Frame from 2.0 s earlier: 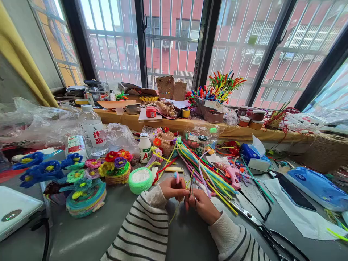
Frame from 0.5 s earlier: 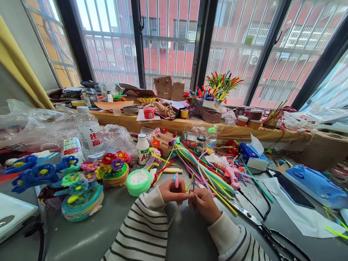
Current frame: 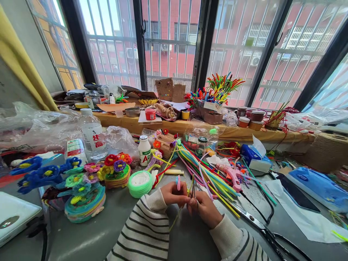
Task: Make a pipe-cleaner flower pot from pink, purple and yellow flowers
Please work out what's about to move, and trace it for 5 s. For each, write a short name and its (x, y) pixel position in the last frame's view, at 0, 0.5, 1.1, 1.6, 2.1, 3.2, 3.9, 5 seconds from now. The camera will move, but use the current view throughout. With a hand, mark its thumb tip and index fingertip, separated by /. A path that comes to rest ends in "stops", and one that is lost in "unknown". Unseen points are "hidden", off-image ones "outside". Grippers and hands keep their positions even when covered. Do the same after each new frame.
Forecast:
small metal scissors: (194, 190) (193, 190) (195, 189) (194, 188) (198, 185) (209, 181) (211, 179) (189, 189)
thin trimmed yellow pipe cleaner: (188, 195) (187, 194) (185, 192) (186, 193) (184, 182) (169, 158) (182, 169) (183, 170)
left hand: (190, 201)/(184, 198) (190, 198)/(183, 196) (188, 191)/(185, 195) (189, 192)/(186, 196) (186, 183)/(185, 187) (169, 164)/(171, 169) (179, 175)/(180, 175) (184, 174)/(185, 182)
right hand: (193, 199)/(191, 217) (188, 197)/(195, 216) (195, 194)/(187, 211) (193, 195)/(193, 213) (193, 191)/(192, 214) (197, 182)/(193, 192) (201, 180)/(193, 190) (186, 197)/(189, 206)

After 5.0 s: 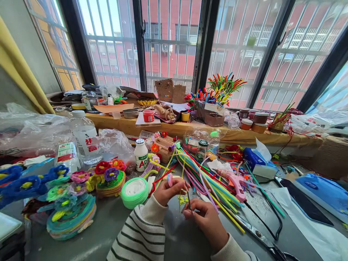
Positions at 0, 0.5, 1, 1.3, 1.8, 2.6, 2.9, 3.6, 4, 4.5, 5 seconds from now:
small metal scissors: (189, 200) (189, 210) (191, 200) (191, 200) (192, 199) (203, 186) (212, 188) (199, 192) (189, 204) (192, 201) (187, 211)
thin trimmed yellow pipe cleaner: (182, 179) (188, 189) (187, 190) (188, 191) (188, 189) (188, 188) (192, 198) (184, 186) (188, 190) (188, 191) (186, 192)
left hand: (183, 184)/(184, 192) (189, 195)/(187, 205) (189, 197)/(183, 199) (190, 199)/(183, 201) (190, 202)/(183, 202) (190, 199)/(184, 200) (192, 207)/(186, 208) (185, 194)/(180, 195) (187, 199)/(183, 199) (188, 204)/(184, 204) (188, 203)/(181, 201)
right hand: (184, 211)/(189, 221) (187, 218)/(182, 221) (186, 209)/(188, 220) (186, 209)/(190, 220) (190, 208)/(192, 218) (198, 194)/(197, 206) (200, 191)/(198, 196) (193, 200)/(185, 207) (187, 216)/(181, 222) (187, 210)/(188, 226) (184, 219)/(180, 221)

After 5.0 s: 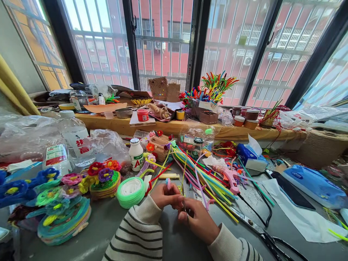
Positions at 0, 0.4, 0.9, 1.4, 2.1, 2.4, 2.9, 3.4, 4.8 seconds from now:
small metal scissors: (184, 206) (184, 205) (184, 205) (183, 204) (183, 206) (185, 204) (186, 202) (186, 200) (199, 205)
thin trimmed yellow pipe cleaner: (182, 188) (182, 188) (181, 187) (182, 185) (181, 188) (180, 186) (182, 188) (187, 183) (160, 180)
left hand: (184, 198)/(177, 197) (185, 199)/(177, 198) (185, 196)/(178, 198) (185, 197)/(178, 198) (186, 198)/(179, 201) (185, 195)/(178, 197) (187, 198)/(179, 199) (187, 200)/(180, 201) (169, 193)/(167, 194)
right hand: (181, 213)/(177, 217) (178, 213)/(184, 223) (177, 213)/(191, 224) (181, 213)/(187, 224) (179, 213)/(189, 227) (177, 212)/(191, 224) (180, 206)/(189, 224) (186, 210)/(178, 223) (199, 219)/(210, 221)

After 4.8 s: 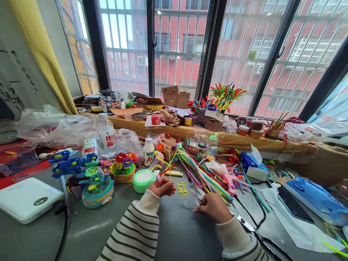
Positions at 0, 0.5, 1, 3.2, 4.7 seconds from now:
small metal scissors: (198, 199) (201, 208) (195, 214) stops
thin trimmed yellow pipe cleaner: (167, 173) (167, 170) (186, 193) (192, 193) (192, 181)
pink, purple and yellow pipe-cleaner bouquet: (158, 158) (158, 158) (158, 158) (164, 140) (177, 164)
left hand: (174, 183)/(172, 185) (176, 183)/(176, 187) (187, 198)/(186, 203) (167, 152)/(161, 153) (183, 178)/(180, 182)
right hand: (196, 210)/(206, 213) (211, 215)/(207, 210) (189, 185)/(187, 190) (189, 190)/(186, 197) (183, 180)/(183, 182)

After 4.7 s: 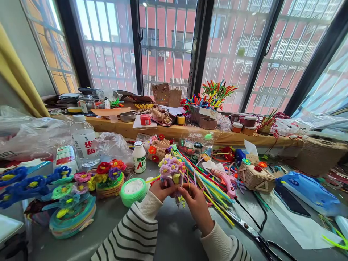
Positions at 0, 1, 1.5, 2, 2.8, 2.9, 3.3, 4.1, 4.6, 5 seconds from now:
thin trimmed yellow pipe cleaner: (190, 188) (191, 186) (194, 183) (191, 185) (199, 185) (199, 185) (202, 188) (202, 190) (203, 188) (202, 186)
pink, purple and yellow pipe-cleaner bouquet: (172, 170) (170, 171) (174, 169) (176, 169) (179, 170) (181, 171) (178, 175) (173, 169) (177, 171) (180, 173)
left hand: (180, 186)/(176, 191) (180, 186)/(177, 188) (181, 185)/(181, 181) (182, 186)/(183, 182) (181, 187)/(183, 184) (180, 187)/(181, 184) (180, 188)/(179, 182) (182, 187)/(183, 182) stops
right hand: (180, 189)/(179, 190) (181, 188)/(180, 189) (184, 188)/(183, 190) (184, 188)/(181, 192) (185, 189)/(185, 188) (185, 189)/(184, 189) (187, 189)/(186, 188) (187, 190)/(184, 190) (189, 188)/(189, 187) (187, 187)/(187, 186)

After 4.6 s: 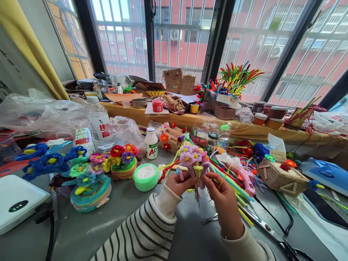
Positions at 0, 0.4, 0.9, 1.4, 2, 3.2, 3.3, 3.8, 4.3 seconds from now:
thin trimmed yellow pipe cleaner: (222, 181) (220, 178) (222, 177) (227, 187) (225, 184) (228, 183) (227, 184) (221, 183) (220, 184)
pink, purple and yellow pipe-cleaner bouquet: (193, 159) (196, 162) (199, 163) (198, 169) (199, 162) (197, 161) stops
left hand: (199, 178)/(200, 172) (199, 179)/(200, 172) (200, 183)/(203, 184) (199, 190)/(200, 183) (201, 185)/(207, 179) (200, 185)/(205, 178) (200, 184)/(204, 176) (199, 180)/(201, 175) (196, 179)/(199, 175)
right hand: (205, 179)/(204, 178) (202, 178)/(202, 177) (207, 177)/(206, 181) (204, 187)/(201, 185) (205, 181)/(203, 182) (207, 178)/(207, 180) (207, 179)/(206, 180) (203, 181)/(200, 177) (202, 181)/(200, 176)

